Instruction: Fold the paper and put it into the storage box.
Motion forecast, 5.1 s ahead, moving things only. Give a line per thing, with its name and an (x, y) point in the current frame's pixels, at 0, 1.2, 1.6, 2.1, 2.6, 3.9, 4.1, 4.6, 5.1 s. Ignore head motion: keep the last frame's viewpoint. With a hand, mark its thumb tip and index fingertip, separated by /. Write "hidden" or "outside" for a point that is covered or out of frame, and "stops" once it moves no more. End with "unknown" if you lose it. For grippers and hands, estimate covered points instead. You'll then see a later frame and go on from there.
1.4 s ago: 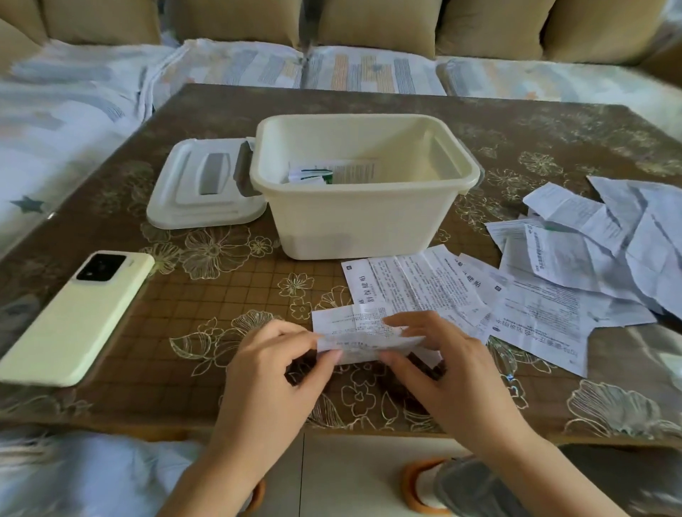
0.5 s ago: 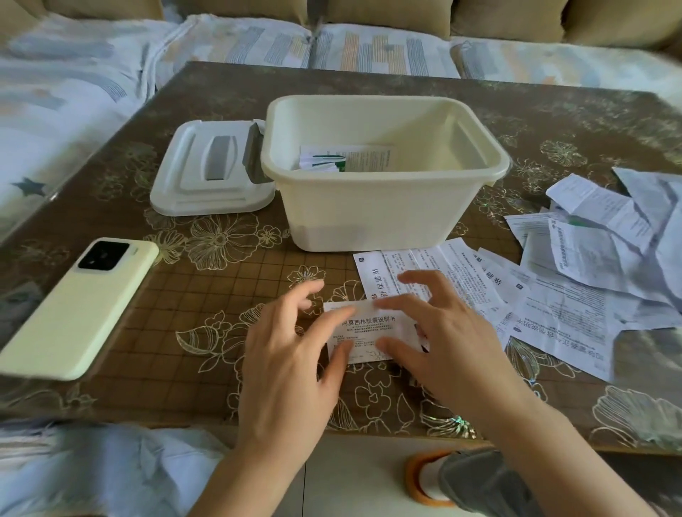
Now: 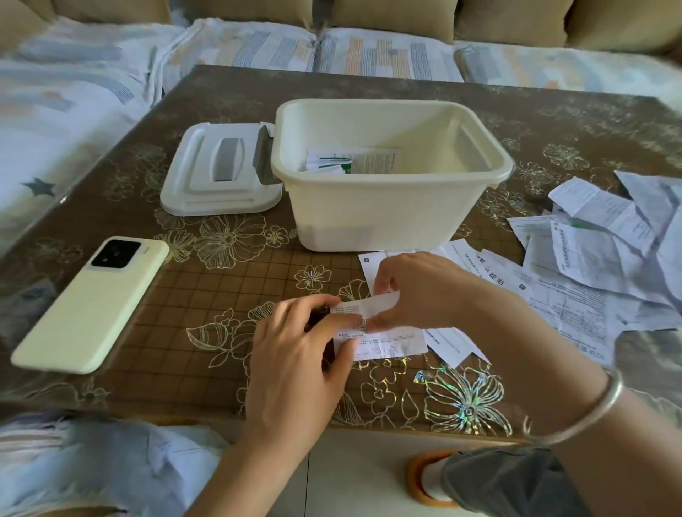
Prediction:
small white medicine leaflet: (375, 326) (369, 326) (366, 325) (369, 327) (356, 274) (354, 152) (351, 152) (331, 164) (322, 162)
left hand: (351, 336)/(354, 317) (350, 332)/(344, 328) (349, 329)/(339, 299) (335, 329)/(348, 320) (348, 268)/(351, 259) (346, 158)/(338, 172) (342, 159)/(334, 173) (317, 98)/(324, 114) (290, 116)/(310, 112)
right hand: (355, 325)/(371, 289) (389, 334)/(394, 305) (381, 328)/(386, 298) (369, 347)/(371, 321) (376, 266)/(373, 264) (368, 144)/(360, 143) (357, 147)/(351, 147) (340, 154)/(337, 157) (326, 155)/(326, 157)

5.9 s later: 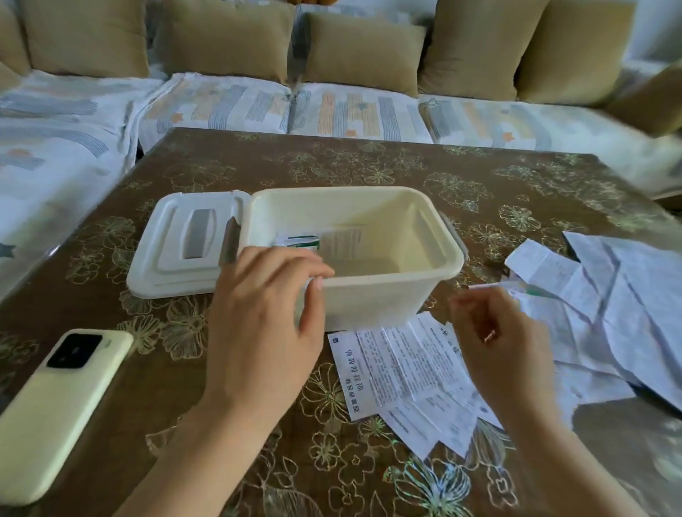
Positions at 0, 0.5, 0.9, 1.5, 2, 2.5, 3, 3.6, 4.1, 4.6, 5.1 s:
white leaflet with bold Chinese heading: (396, 365) (383, 376) (381, 383) (353, 413) (352, 402) (347, 396) (346, 397) (342, 400) (345, 412) stops
left hand: (314, 278)/(325, 273) (317, 407)/(342, 380) (313, 427)/(333, 389) (308, 446)/(307, 361) (326, 433)/(322, 406) (326, 424)/(308, 361) (315, 417)/(333, 403) (327, 428)/(328, 416) (326, 411)/(319, 397) (312, 412)/(313, 403) (314, 415)/(315, 406)
right hand: (456, 305)/(455, 307) (385, 427)/(384, 377) (397, 425)/(390, 416) (395, 390)/(388, 384) (415, 408)/(400, 378) (401, 426)/(407, 361) (358, 443)/(353, 421) (373, 409)/(376, 410) (364, 408)/(368, 389) (363, 410)/(368, 393) (363, 407)/(366, 397)

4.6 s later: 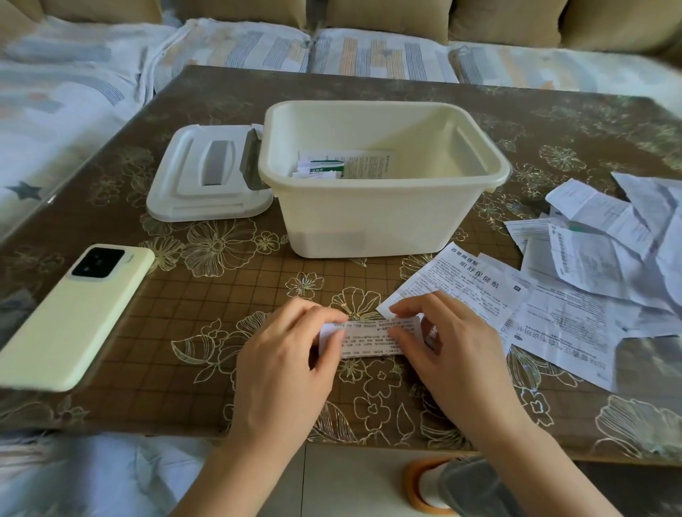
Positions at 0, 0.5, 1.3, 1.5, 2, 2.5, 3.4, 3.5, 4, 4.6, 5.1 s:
white leaflet with bold Chinese heading: (370, 337) (370, 338) (371, 339) (371, 339) (368, 339) (370, 341) (373, 338) (375, 335) (345, 337) (344, 340) (349, 343)
left hand: (338, 326)/(339, 319) (339, 332)/(341, 323) (344, 340)/(347, 330) (345, 341)/(348, 329) (356, 351)/(348, 346) (305, 349)/(353, 332) (374, 343)/(365, 330) (374, 345)/(366, 328) (368, 346)/(358, 330) (335, 355)/(332, 339) (338, 353)/(334, 315)
right hand: (391, 329)/(396, 312) (390, 326)/(394, 318) (362, 340)/(386, 330) (410, 340)/(408, 319) (383, 334)/(384, 322) (433, 335)/(388, 316) (372, 313)/(397, 306) (382, 292)/(393, 297) (396, 340)/(369, 346) (375, 352)/(358, 346) (343, 344)/(339, 306)

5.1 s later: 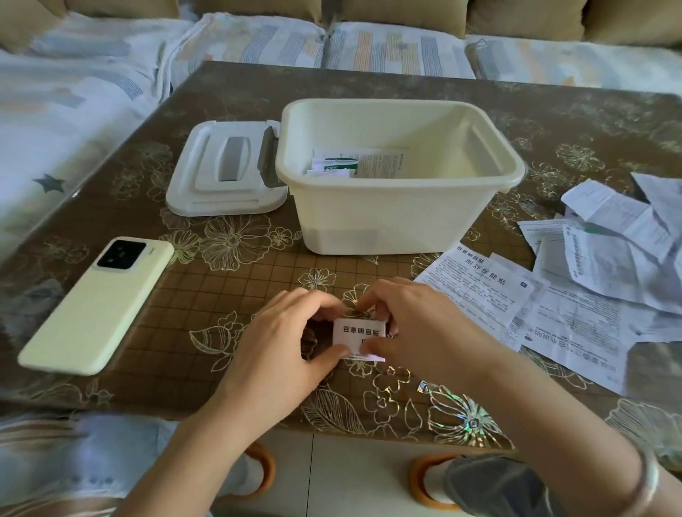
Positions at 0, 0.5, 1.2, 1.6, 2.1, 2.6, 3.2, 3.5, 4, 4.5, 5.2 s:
white leaflet with bold Chinese heading: (359, 339) (373, 195) (360, 148) (356, 150) (334, 158) hidden hidden hidden hidden hidden hidden
white leaflet with bold Chinese heading: (469, 296) (469, 296) (469, 296) (469, 296) (469, 296) (469, 296) (469, 296) (455, 308) (483, 280) (389, 339) (395, 334)
left hand: (349, 348)/(346, 311) (366, 209)/(361, 219) (337, 151)/(349, 166) (338, 160)/(336, 174) (331, 96)/(344, 124) (307, 106)/(328, 113) (432, 227)/(440, 228) (417, 307)/(425, 294) (418, 312)/(401, 247) (349, 377)/(367, 328) (371, 336)/(354, 325)
right hand: (354, 340)/(350, 302) (370, 196)/(371, 188) (383, 127)/(370, 134) (370, 136)/(360, 142) (351, 157)/(335, 164) (355, 136)/(341, 139) (500, 265)/(513, 256) (460, 290)/(506, 260) (520, 270)/(523, 278) (425, 374)/(419, 361) (409, 351)/(428, 324)

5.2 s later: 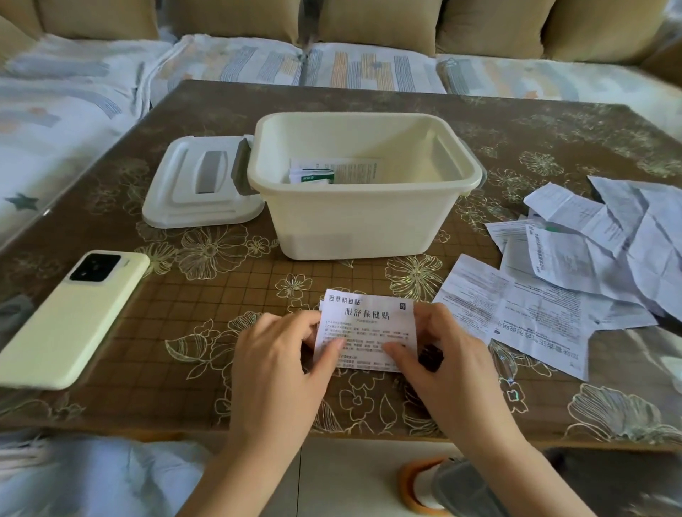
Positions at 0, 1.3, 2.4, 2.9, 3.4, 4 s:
white leaflet with bold Chinese heading: (367, 332) (360, 328) (363, 353) (361, 351) (348, 349) (331, 352)
left hand: (345, 336)/(328, 326) (358, 364)/(353, 332) (338, 352)/(338, 331) (357, 355)/(353, 338) (364, 362)/(353, 340) (339, 366)/(334, 341)
right hand: (381, 347)/(398, 320) (383, 347)/(385, 348) (378, 351)/(380, 325) (356, 359)/(385, 329) (382, 337)/(364, 338) (358, 374)/(341, 356)

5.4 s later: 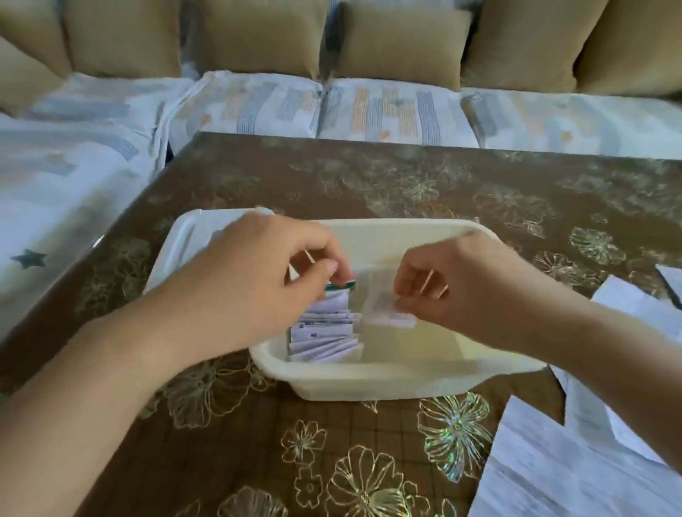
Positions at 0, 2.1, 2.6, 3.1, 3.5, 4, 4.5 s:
white leaflet with bold Chinese heading: (388, 298) (362, 350) (378, 326) (329, 351) (327, 351) hidden hidden
right hand: (392, 300)/(396, 298) (357, 360)/(356, 351) (377, 329)/(385, 325) (332, 342)/(314, 345) (346, 313)/(336, 309) (601, 425)/(614, 430) (522, 468)/(549, 435)

